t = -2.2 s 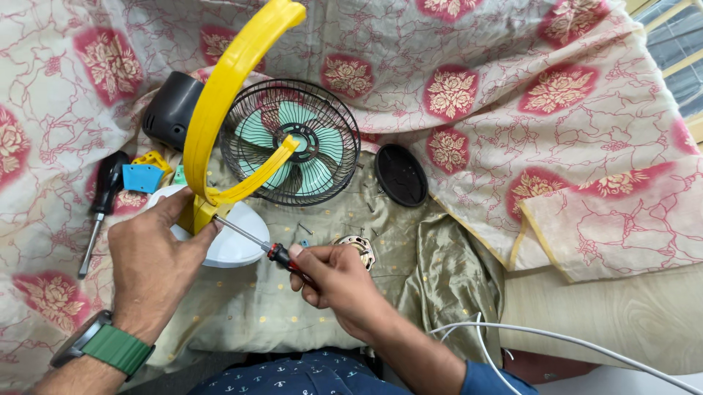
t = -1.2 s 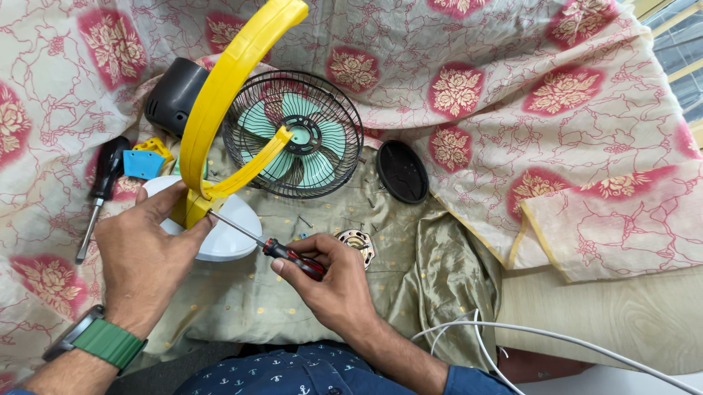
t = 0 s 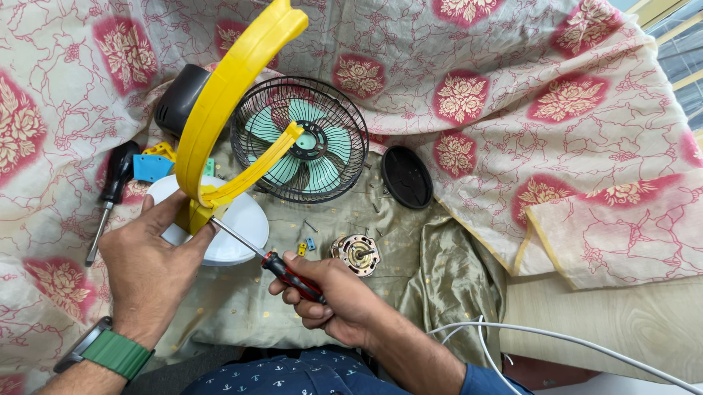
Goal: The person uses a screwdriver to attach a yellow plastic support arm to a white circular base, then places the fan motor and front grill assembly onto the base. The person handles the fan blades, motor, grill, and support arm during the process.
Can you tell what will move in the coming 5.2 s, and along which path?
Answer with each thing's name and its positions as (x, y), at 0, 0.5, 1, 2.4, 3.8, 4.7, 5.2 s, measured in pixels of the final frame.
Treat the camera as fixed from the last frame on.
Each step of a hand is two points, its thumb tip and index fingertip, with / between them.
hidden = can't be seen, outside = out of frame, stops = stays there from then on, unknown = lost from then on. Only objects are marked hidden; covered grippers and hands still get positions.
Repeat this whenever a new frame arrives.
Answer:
red and black screwdriver: (270, 260) (270, 258) (266, 256) (264, 253) (255, 249) (295, 234) (308, 216)
yellow curved support arm with white round base: (204, 204) (201, 205) (198, 211) (196, 199) (187, 191) (180, 187) (200, 186)
left hand: (207, 219)/(189, 187) (205, 217)/(185, 184) (201, 230)/(181, 198) (203, 222)/(172, 187) (191, 218)/(157, 186) (180, 203)/(151, 178) (191, 197)/(182, 171)
right hand: (289, 251)/(276, 289) (291, 256)/(279, 282) (280, 265)/(287, 264) (284, 252)/(278, 269) (270, 273)/(283, 254) (310, 233)/(290, 258) (318, 236)/(314, 219)

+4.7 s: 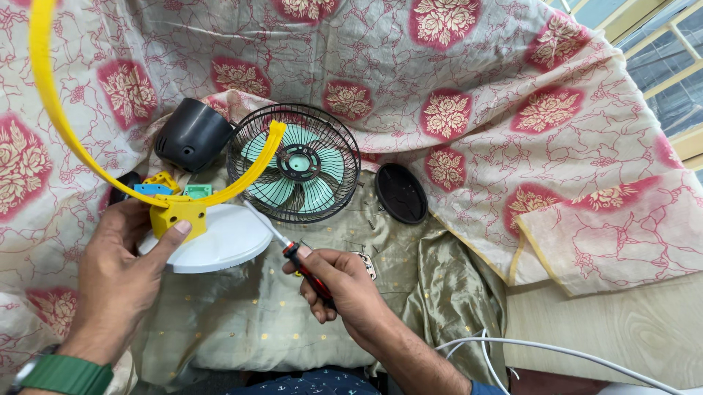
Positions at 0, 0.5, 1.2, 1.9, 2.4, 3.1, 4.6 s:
red and black screwdriver: (291, 251) (302, 233) (278, 252) (271, 251) (280, 254) (289, 247) (279, 266)
yellow curved support arm with white round base: (182, 211) (201, 209) (219, 213) (219, 213) (223, 212) (226, 212) (199, 201)
left hand: (182, 226)/(155, 203) (193, 220)/(184, 196) (205, 221)/(211, 204) (204, 223)/(210, 204) (221, 228)/(213, 202) (222, 226)/(210, 199) (218, 192)/(203, 180)
right hand: (305, 249)/(287, 275) (312, 252)/(309, 236) (295, 275)/(293, 243) (285, 271)/(283, 241) (292, 265)/(296, 256) (303, 259)/(311, 248) (289, 270)/(287, 256)

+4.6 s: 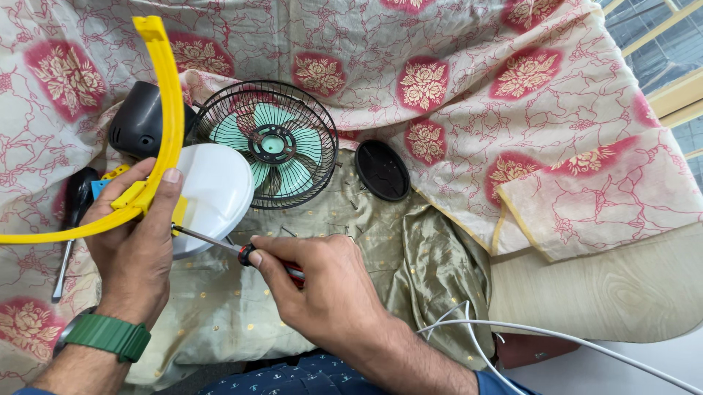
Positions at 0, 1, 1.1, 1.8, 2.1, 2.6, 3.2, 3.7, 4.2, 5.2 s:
red and black screwdriver: (245, 255) (247, 261) (250, 259) (260, 250) (258, 250) (263, 252) (262, 259) (262, 254) (250, 249) (247, 251)
yellow curved support arm with white round base: (154, 192) (159, 187) (158, 187) (159, 181) (162, 182) (166, 183) (176, 176) (175, 181) (160, 182) (162, 183)
left hand: (174, 180)/(157, 168) (189, 178)/(168, 159) (185, 179)/(168, 157) (188, 179)/(169, 150) (193, 175)/(174, 157) (196, 176)/(182, 157) (214, 176)/(193, 151) (210, 180)/(192, 161) (195, 180)/(171, 165) (193, 184)/(176, 171)
right hand: (256, 259)/(254, 244) (262, 275)/(268, 269) (265, 264)/(268, 282) (270, 270)/(266, 236) (269, 267)/(265, 239) (268, 266)/(267, 237) (276, 272)/(272, 271) (283, 255)/(273, 252) (267, 269)/(260, 238) (259, 264)/(247, 240)

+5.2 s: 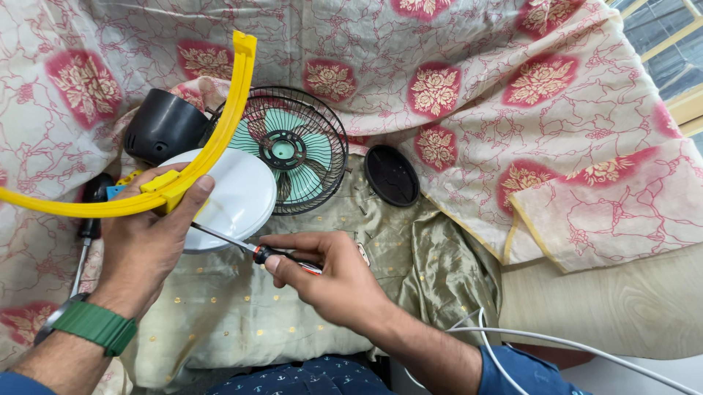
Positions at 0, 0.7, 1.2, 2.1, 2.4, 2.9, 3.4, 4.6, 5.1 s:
red and black screwdriver: (259, 253) (247, 245) (249, 256) (244, 255) (249, 261) (229, 251) (240, 262) (340, 188) (346, 185)
yellow curved support arm with white round base: (178, 187) (165, 182) (174, 186) (168, 187) (170, 194) (162, 192) (169, 197) (212, 199) (219, 193)
left hand: (208, 187)/(191, 174) (182, 169)/(177, 162) (196, 183)/(188, 172) (194, 183)/(180, 172) (197, 194)/(185, 180) (185, 186)/(172, 174) (195, 200)/(184, 182) (202, 165)/(233, 179) (194, 174)/(236, 173)
right hand: (271, 267)/(260, 243) (264, 269)/(252, 234) (269, 254)/(246, 247) (255, 268)/(243, 240) (268, 253)/(251, 254) (253, 282)/(232, 250) (255, 266)/(241, 256) (303, 178)/(295, 192) (310, 180)/(320, 169)

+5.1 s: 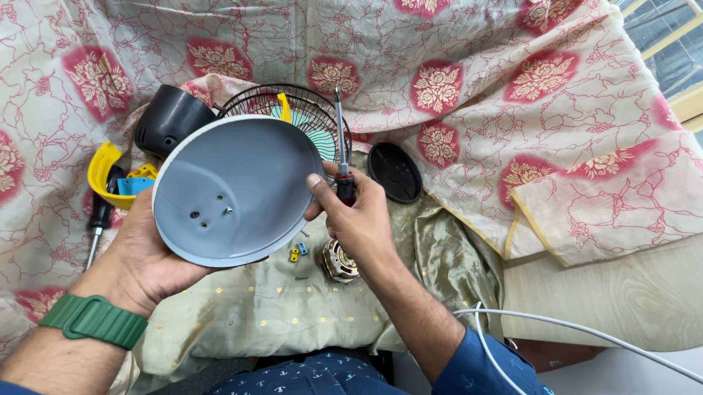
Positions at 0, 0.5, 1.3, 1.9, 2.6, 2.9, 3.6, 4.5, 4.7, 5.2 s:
red and black screwdriver: (345, 181) (299, 230) (318, 245) (329, 243) (323, 245) (321, 245) (317, 234) (306, 240) (308, 241) (339, 260)
yellow curved support arm with white round base: (220, 189) (219, 184) (245, 196) (257, 189) (258, 176) (259, 172) (246, 168) (236, 170) (233, 171) (236, 180)
left hand: (195, 170)/(236, 169) (189, 162)/(214, 158) (227, 171)/(246, 171) (238, 165)/(255, 164) (253, 148)/(267, 155) (252, 144)/(263, 152) (236, 138)/(252, 141) (224, 142)/(238, 147) (225, 142)/(239, 147) (234, 151)/(241, 159)
right hand: (309, 176)/(319, 165) (299, 254)/(297, 216) (321, 264)/(321, 232) (332, 262)/(334, 229) (320, 259)/(336, 247) (339, 236)/(325, 258) (330, 244)/(326, 253) (324, 238)/(317, 259) (319, 237)/(311, 258) (312, 268)/(334, 286)

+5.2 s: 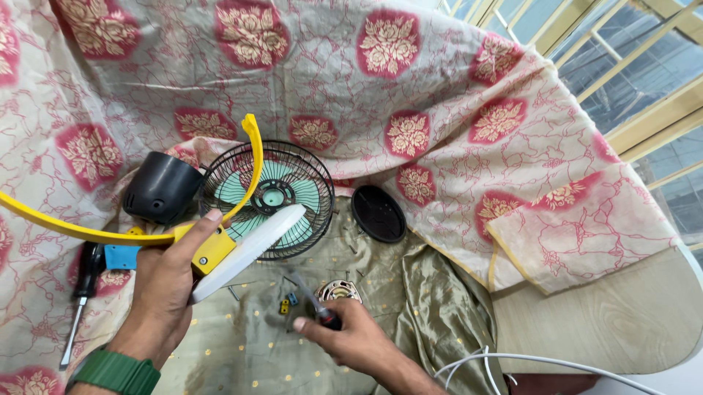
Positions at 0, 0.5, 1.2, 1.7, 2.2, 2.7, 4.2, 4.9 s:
red and black screwdriver: (322, 314) (334, 263) (321, 272) (306, 290) (324, 235) (311, 240) (312, 246) (304, 252)
yellow curved support arm with white round base: (215, 246) (233, 262) (218, 266) (210, 275) (194, 249) (217, 241) (232, 225) (225, 243)
left hand: (212, 220)/(219, 225) (249, 245)/(230, 243) (233, 271)/(220, 267) (204, 272)/(195, 276) (181, 234)/(191, 235) (204, 208)/(220, 221) (144, 290)/(137, 288) (148, 313)/(150, 297)
right hand: (295, 325)/(320, 341) (293, 253)/(299, 263) (288, 264)/(295, 272) (265, 290)/(278, 290) (301, 225)/(286, 239) (280, 236)/(279, 252) (279, 240)/(268, 238) (271, 252)/(264, 259)

